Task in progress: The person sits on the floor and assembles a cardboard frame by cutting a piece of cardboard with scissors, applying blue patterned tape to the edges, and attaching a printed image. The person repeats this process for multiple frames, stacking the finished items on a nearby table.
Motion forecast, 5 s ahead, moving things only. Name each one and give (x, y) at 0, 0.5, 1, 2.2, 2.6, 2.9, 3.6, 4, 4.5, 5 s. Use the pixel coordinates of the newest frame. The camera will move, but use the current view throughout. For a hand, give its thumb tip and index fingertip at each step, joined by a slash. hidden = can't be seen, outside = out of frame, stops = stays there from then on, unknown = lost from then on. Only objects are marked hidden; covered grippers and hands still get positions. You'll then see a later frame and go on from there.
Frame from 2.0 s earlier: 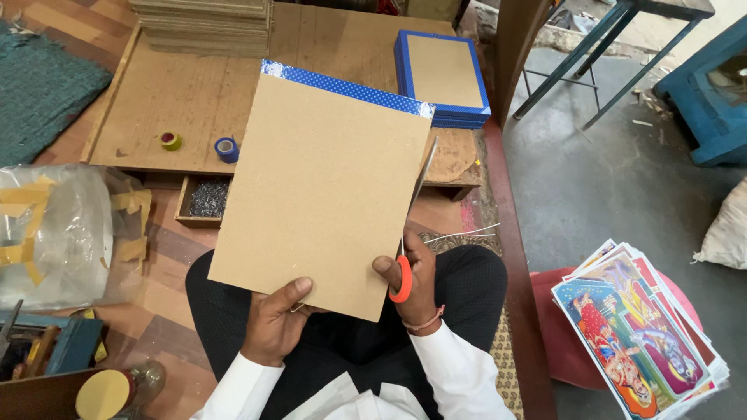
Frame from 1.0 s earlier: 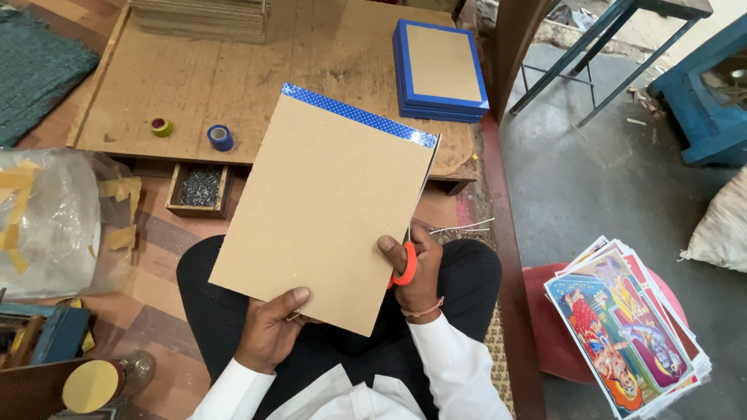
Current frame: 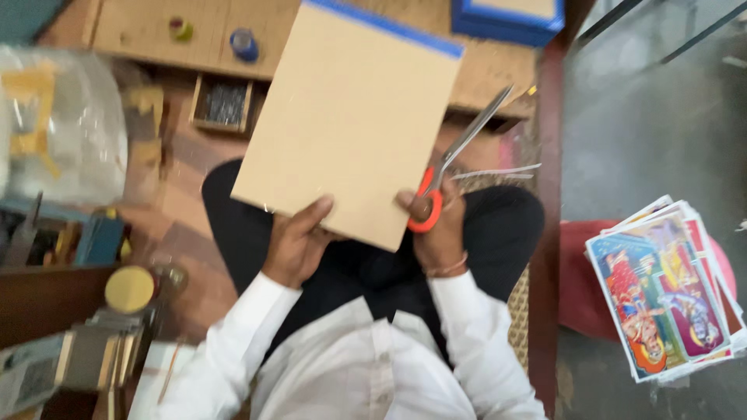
cardboard frame with printed picture: (348, 123) (358, 113) (329, 100) (239, 30) (246, 25) (259, 27) (291, 43) (292, 50) (311, 72) (315, 95)
orange-handled scissors: (445, 166) (470, 105) (499, 67) (368, 225) (368, 221) (374, 208) (395, 196) (401, 192) (423, 177) (437, 170)
left hand: (324, 200)/(327, 176) (257, 169)/(316, 169) (330, 204)/(330, 157) (343, 153)/(320, 110) (347, 155)/(322, 110) (352, 161)/(335, 119) (364, 176)/(356, 141) (366, 189)/(364, 160) (368, 205)/(364, 169) (366, 215)/(365, 174)
right hand: (403, 196)/(416, 165) (446, 152)/(434, 107) (492, 62)/(497, 45) (347, 278)/(353, 224) (337, 263)/(352, 232) (343, 260)/(357, 221) (368, 247)/(375, 190) (371, 227)/(380, 189) (398, 214)/(399, 167) (408, 205)/(410, 160)

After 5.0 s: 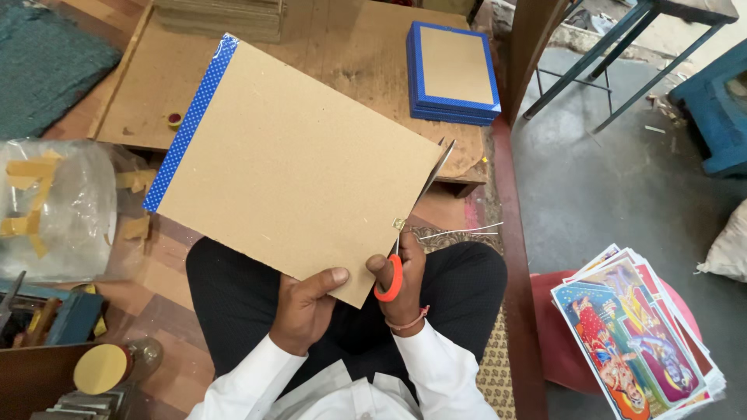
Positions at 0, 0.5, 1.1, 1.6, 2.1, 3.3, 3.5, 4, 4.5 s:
cardboard frame with printed picture: (292, 173) (276, 170) (272, 158) (292, 158) (302, 132) (343, 138) stops
orange-handled scissors: (403, 231) (407, 228) (352, 259) stops
blue patterned tape roll: hidden hidden hidden hidden hidden (233, 133) (233, 133) (233, 133) (283, 136)
left hand: (339, 274)/(337, 237) (321, 262)/(316, 227) (283, 242)/(286, 207) (282, 251)/(290, 214) (251, 206)/(289, 188) (309, 182)/(312, 187) (310, 178)/(315, 182) (255, 149)/(231, 131) (285, 148)/(277, 136)
right hand: (373, 261)/(376, 223) (386, 248)/(382, 240) (359, 274)/(353, 248) (414, 192)/(399, 182) (419, 197)/(405, 192) (392, 183)/(389, 188) (395, 179)/(392, 183) (400, 182)/(403, 179) (385, 193)/(384, 188)

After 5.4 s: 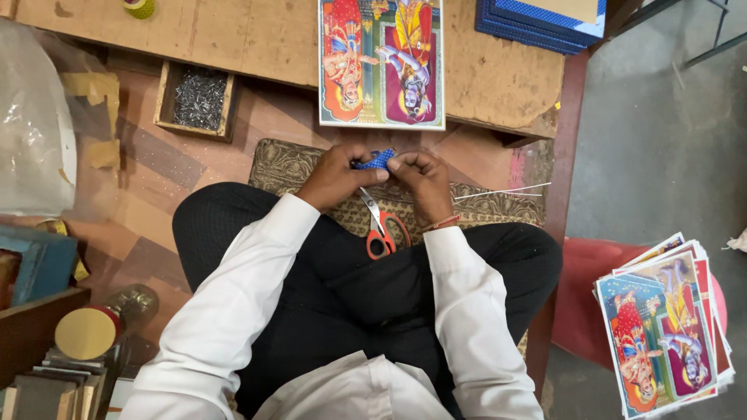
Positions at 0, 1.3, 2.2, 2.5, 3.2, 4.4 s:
cardboard frame with printed picture: (382, 52) (381, 65) (381, 71) (381, 72) (382, 75) (382, 65)
blue patterned tape roll: (371, 161) (299, 139) (303, 139) (302, 140) (304, 134) (314, 139)
left hand: (383, 177)/(369, 171) (321, 135)/(312, 128) (323, 132)/(315, 128) (324, 134)/(315, 128) (325, 126)/(316, 124) (334, 128)/(331, 126)
right hand: (395, 162)/(394, 163) (443, 136)/(442, 144) (444, 135)/(443, 143) (446, 134)/(444, 142) (448, 131)/(446, 140) (354, 158)/(345, 122)

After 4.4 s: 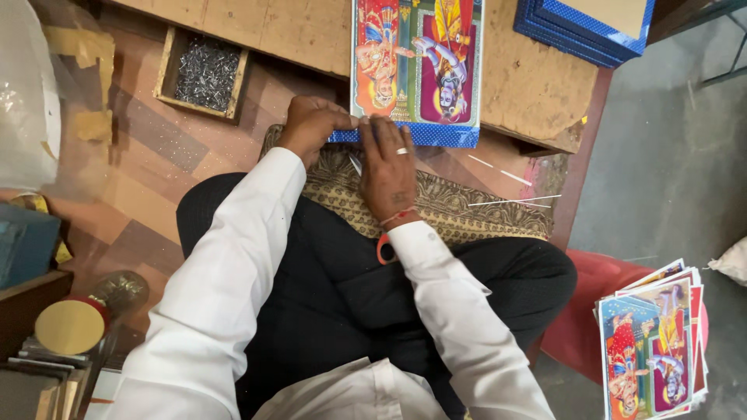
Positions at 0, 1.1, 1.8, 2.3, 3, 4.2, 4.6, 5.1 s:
cardboard frame with printed picture: (417, 61) (418, 54) (417, 60) (419, 63) (420, 60) (417, 47) (479, 102) (522, 114)
orange-handled scissors: (379, 228) (379, 228) (386, 211) (354, 209) (351, 195) (380, 206) (385, 215) (385, 215)
blue patterned tape roll: (330, 131) (342, 122) (339, 125) (341, 125) (340, 123) (263, 22) stops
left hand: (353, 121)/(349, 117) (350, 119)/(361, 77) (349, 118)/(363, 86) (350, 115)/(364, 87) (353, 112)/(365, 85) (357, 77)/(351, 85) (453, 154)/(453, 157) (481, 41)/outside
right hand: (372, 156)/(369, 117) (455, 146)/(469, 122) (387, 233)/(404, 207) (356, 219)/(337, 217) (344, 209)/(336, 197) (395, 232)/(385, 210) (462, 166)/(455, 161) (591, 163)/(598, 144)

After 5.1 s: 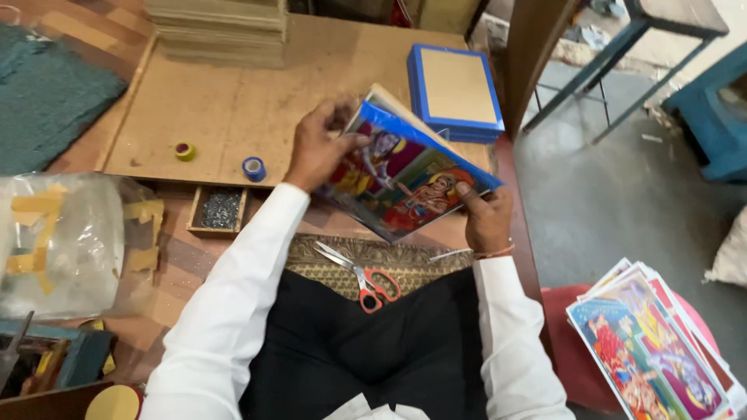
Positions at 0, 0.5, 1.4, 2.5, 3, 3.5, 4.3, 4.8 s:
cardboard frame with printed picture: (403, 169) (368, 195) (370, 195) (357, 197) (356, 193) (362, 197) (363, 191) (361, 188)
left hand: (362, 139)/(344, 107) (315, 177)/(317, 164) (322, 166)/(320, 174) (325, 166)/(321, 173) (325, 168)/(316, 176) (325, 167)/(317, 174) (326, 162)/(320, 162) (327, 162)/(323, 165)
right hand: (460, 186)/(459, 175) (424, 191)/(421, 176) (428, 180)/(428, 182) (364, 172)/(371, 171) (352, 192)/(342, 177) (412, 191)/(405, 181) (382, 176)/(390, 171) (388, 166)/(389, 163)

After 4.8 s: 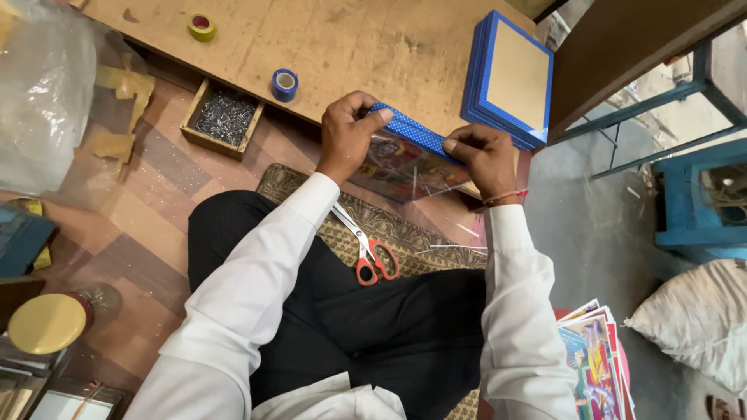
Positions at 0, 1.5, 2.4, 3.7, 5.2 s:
cardboard frame with printed picture: (411, 157) (406, 148) (424, 137) (410, 143) (409, 143)
right hand: (448, 144)/(449, 141) (215, 128)/(209, 115) (234, 135)/(229, 127) (453, 142)/(455, 137) (447, 138)/(451, 136)

